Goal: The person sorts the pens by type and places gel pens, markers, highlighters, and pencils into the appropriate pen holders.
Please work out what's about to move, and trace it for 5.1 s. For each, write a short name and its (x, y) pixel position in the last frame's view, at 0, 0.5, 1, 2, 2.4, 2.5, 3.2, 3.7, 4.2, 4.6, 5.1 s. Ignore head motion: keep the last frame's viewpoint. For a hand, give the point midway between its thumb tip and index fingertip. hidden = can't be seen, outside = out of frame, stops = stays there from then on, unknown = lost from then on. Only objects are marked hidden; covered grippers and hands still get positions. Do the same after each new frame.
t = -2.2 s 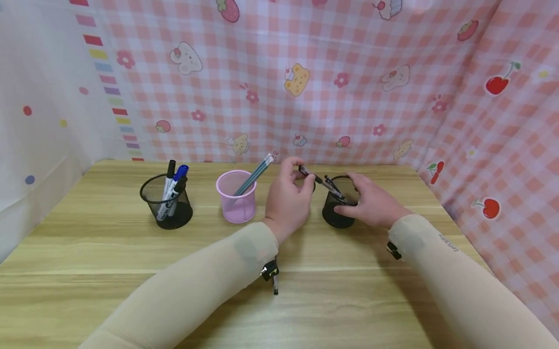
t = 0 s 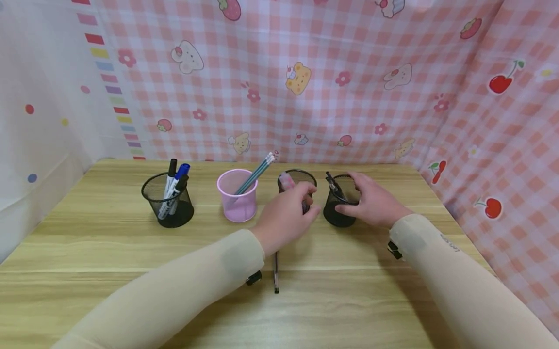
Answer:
black gel pen: (276, 265) (276, 265) (276, 265) (269, 260) (270, 251) (267, 251) (261, 253) (258, 254) (258, 258) (258, 262) (259, 253)
left hand: (316, 197) (288, 226) (273, 245) (274, 251) (272, 249) (273, 248) (276, 237) (280, 232) (277, 237) (275, 241) (278, 234)

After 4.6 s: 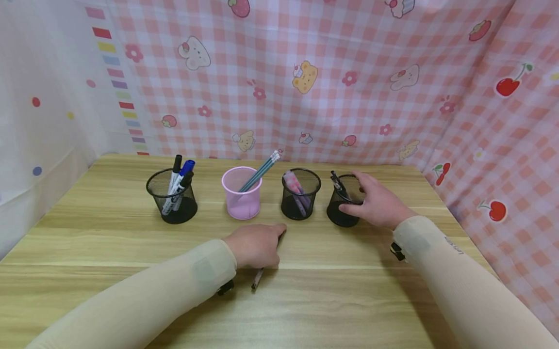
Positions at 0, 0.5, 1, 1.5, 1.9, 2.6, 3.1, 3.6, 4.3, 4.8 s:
black gel pen: (268, 260) (270, 251) (281, 233) (289, 212) (294, 198) (297, 188) (306, 183) (319, 178) (330, 180) (333, 185)
left hand: (278, 239) (282, 232) (290, 214) (294, 200) (296, 196) (300, 189) (309, 185) (318, 178) (325, 176) (329, 180)

